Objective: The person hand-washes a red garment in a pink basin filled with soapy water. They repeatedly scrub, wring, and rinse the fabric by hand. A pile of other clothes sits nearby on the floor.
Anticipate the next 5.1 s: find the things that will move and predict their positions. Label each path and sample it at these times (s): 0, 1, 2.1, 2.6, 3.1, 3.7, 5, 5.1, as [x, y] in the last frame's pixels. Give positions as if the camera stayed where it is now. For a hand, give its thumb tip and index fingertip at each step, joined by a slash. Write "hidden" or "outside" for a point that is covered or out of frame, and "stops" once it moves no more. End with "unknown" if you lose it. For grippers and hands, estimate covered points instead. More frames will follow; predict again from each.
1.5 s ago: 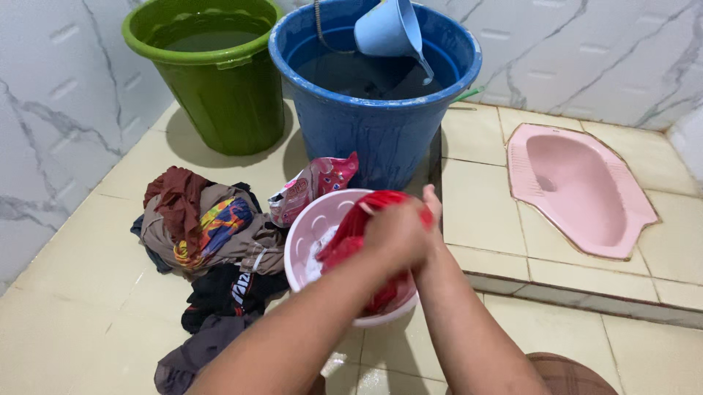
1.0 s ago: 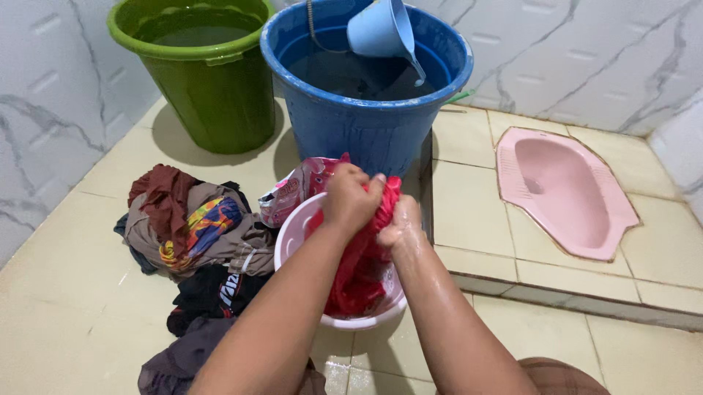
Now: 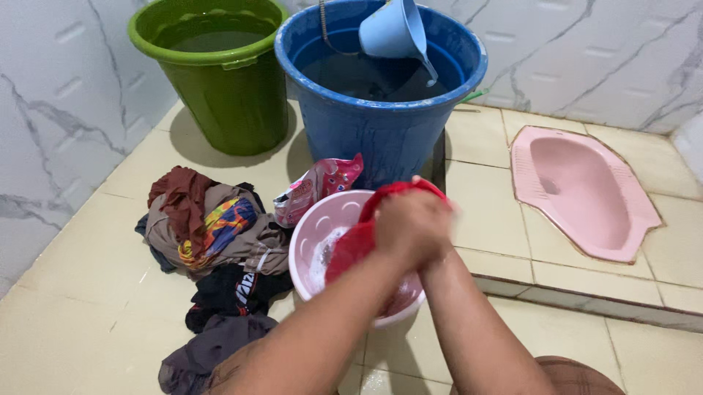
red garment: [362, 236] [376, 247] [369, 251] [372, 254] [375, 252] [389, 244] [391, 238] [371, 240]
left hand: [447, 216]/[436, 219] [365, 159]/[371, 186] [349, 165]/[353, 189] [359, 166]/[360, 189] [379, 168]/[376, 189] [404, 180]/[391, 199] [410, 173]/[393, 185] [380, 161]/[369, 173]
right hand: [421, 180]/[405, 191] [381, 160]/[385, 173] [377, 176]/[375, 186] [380, 180]/[373, 190] [383, 171]/[378, 178] [412, 150]/[413, 158] [415, 143]/[389, 159] [399, 149]/[379, 163]

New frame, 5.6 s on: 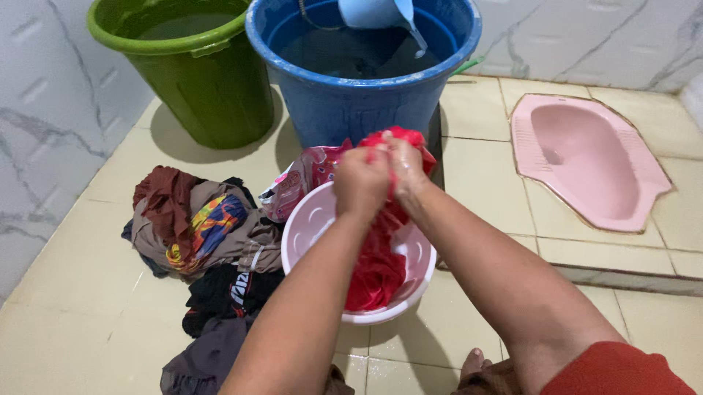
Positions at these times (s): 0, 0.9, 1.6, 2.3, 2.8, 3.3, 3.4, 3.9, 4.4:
red garment: [382, 230] [379, 199] [377, 225] [366, 197] [388, 225] [380, 217] [394, 228] [391, 234] [368, 233]
left hand: [384, 151]/[381, 163] [434, 187]/[419, 193] [419, 188]/[415, 190] [322, 130]/[345, 124] [409, 154]/[402, 165] [432, 166]/[420, 175] [414, 155]/[405, 161] [406, 160]/[403, 141] [343, 121]/[349, 145]
right hand: [389, 127]/[378, 141] [423, 119]/[388, 149] [410, 132]/[397, 146] [383, 113]/[365, 115] [394, 119]/[383, 134] [412, 121]/[395, 135] [404, 124]/[387, 138] [411, 116]/[403, 119] [356, 146]/[356, 158]

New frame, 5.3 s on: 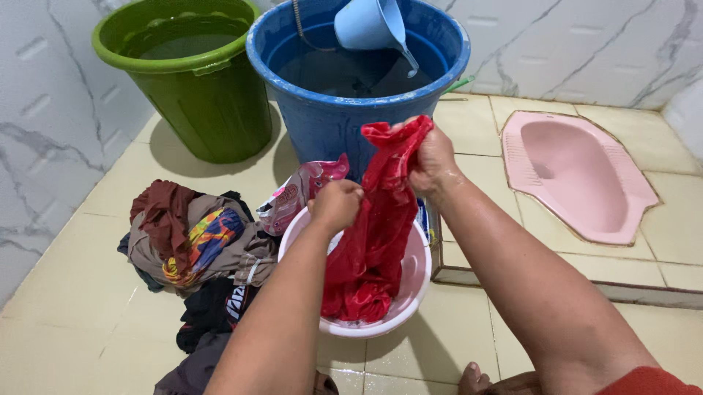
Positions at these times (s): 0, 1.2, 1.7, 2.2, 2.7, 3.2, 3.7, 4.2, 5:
red garment: [379, 230] [361, 239] [362, 237] [355, 225] [359, 236] [369, 230] [367, 219] [363, 228] [374, 236]
left hand: [361, 193]/[356, 186] [345, 135]/[356, 143] [334, 189]/[307, 173] [304, 187]/[312, 182] [322, 165]/[326, 160] [340, 175]/[308, 168] [317, 206]/[318, 202] [343, 157]/[346, 159] [354, 211]/[333, 176]
right hand: [414, 119]/[412, 126] [365, 203]/[375, 234] [411, 152]/[410, 153] [435, 143]/[431, 144] [406, 196]/[420, 166] [378, 158]/[373, 172] [424, 158]/[420, 149] [375, 179]/[373, 172] [388, 125]/[387, 139]

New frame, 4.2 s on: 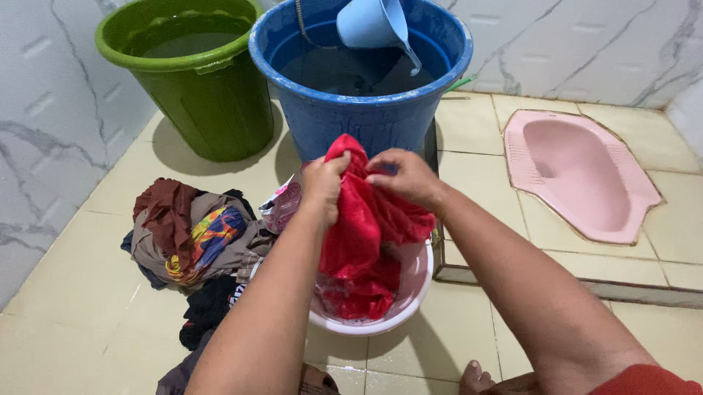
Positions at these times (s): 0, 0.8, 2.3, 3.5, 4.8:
red garment: [362, 225] [374, 233] [363, 229] [373, 232] [375, 233]
left hand: [343, 154]/[346, 156] [354, 208]/[333, 173] [337, 201]/[313, 189] [388, 135]/[388, 140] [339, 170]/[345, 178]
right hand: [375, 176]/[373, 170] [388, 122]/[387, 136] [415, 137]/[406, 140] [377, 194]/[368, 183] [415, 147]/[420, 149]

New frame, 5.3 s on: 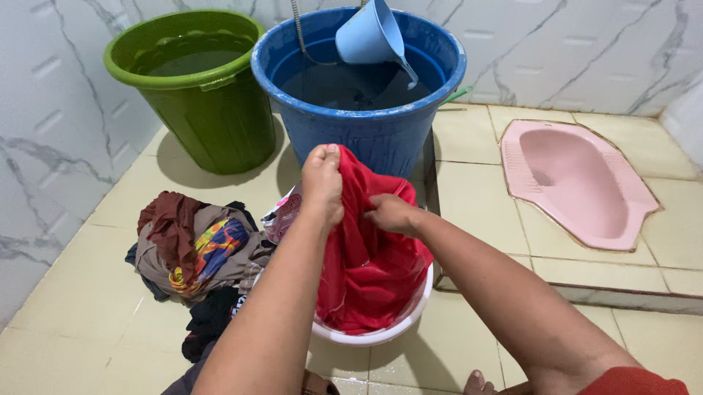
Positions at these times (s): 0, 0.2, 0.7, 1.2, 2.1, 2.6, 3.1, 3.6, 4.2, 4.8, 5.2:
red garment: [371, 247] [367, 245] [374, 247] [365, 245] [371, 256] [370, 267] [370, 235] [369, 238] [367, 265] [367, 271] [369, 262]
left hand: [334, 148]/[343, 156] [330, 170]/[328, 173] [349, 209]/[358, 200] [334, 163]/[339, 162] [341, 209]/[343, 204] [372, 207]/[375, 209] [354, 226]/[344, 228] [341, 234]/[322, 227] [347, 251]/[343, 249] [329, 225]/[337, 227] [348, 262]/[340, 248]
right hand: [366, 215]/[360, 214] [375, 187]/[364, 189] [382, 158]/[374, 162] [363, 210]/[363, 214] [385, 186]/[393, 193] [361, 184]/[355, 198] [381, 123]/[374, 129] [473, 149]/[469, 148] [405, 252]/[405, 251] [355, 251]/[336, 236] [417, 238]/[415, 240]

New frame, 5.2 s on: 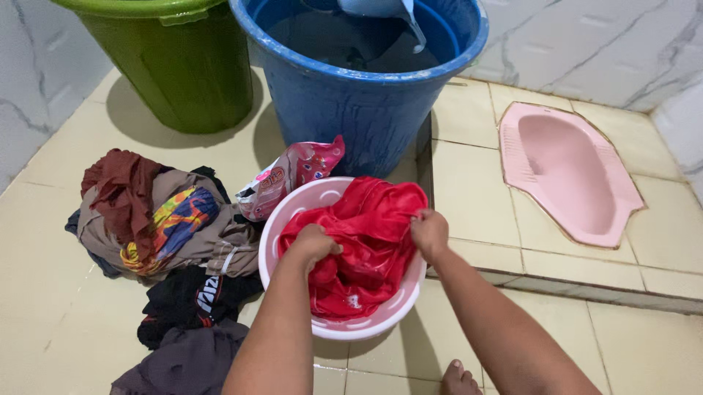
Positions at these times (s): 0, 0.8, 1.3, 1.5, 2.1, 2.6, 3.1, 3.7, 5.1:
red garment: [357, 244] [354, 240] [359, 251] [358, 257] [353, 256] [343, 253] [351, 271] [349, 279] [340, 267]
left hand: [335, 244]/[327, 227] [346, 260]/[343, 228] [345, 266]/[340, 244] [350, 267]/[340, 245] [332, 222]/[334, 223] [339, 273]/[340, 257] [343, 274]/[335, 253] [340, 262]/[334, 246] [313, 232]/[312, 226]
right hand: [409, 221]/[406, 222] [354, 247]/[347, 232] [355, 275]/[352, 257] [353, 273]/[351, 261] [368, 222]/[369, 217] [363, 242]/[355, 238] [356, 265]/[351, 255] [344, 255]/[341, 256] [357, 205]/[355, 213]

